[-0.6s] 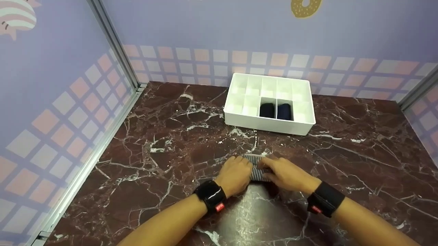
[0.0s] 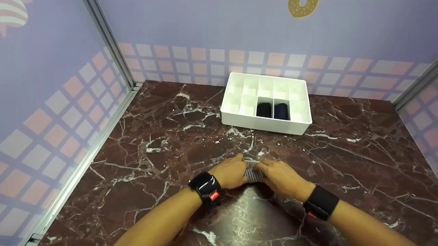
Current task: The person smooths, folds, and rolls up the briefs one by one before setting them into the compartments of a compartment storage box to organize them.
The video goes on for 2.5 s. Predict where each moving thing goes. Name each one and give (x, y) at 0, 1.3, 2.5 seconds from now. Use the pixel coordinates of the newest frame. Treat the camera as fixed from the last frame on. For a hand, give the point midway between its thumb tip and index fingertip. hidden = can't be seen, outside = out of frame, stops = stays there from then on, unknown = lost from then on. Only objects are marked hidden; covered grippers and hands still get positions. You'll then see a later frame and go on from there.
gray striped briefs: (253, 172) (253, 154) hidden
left hand: (245, 172) (248, 144) unknown
right hand: (255, 171) (255, 155) unknown

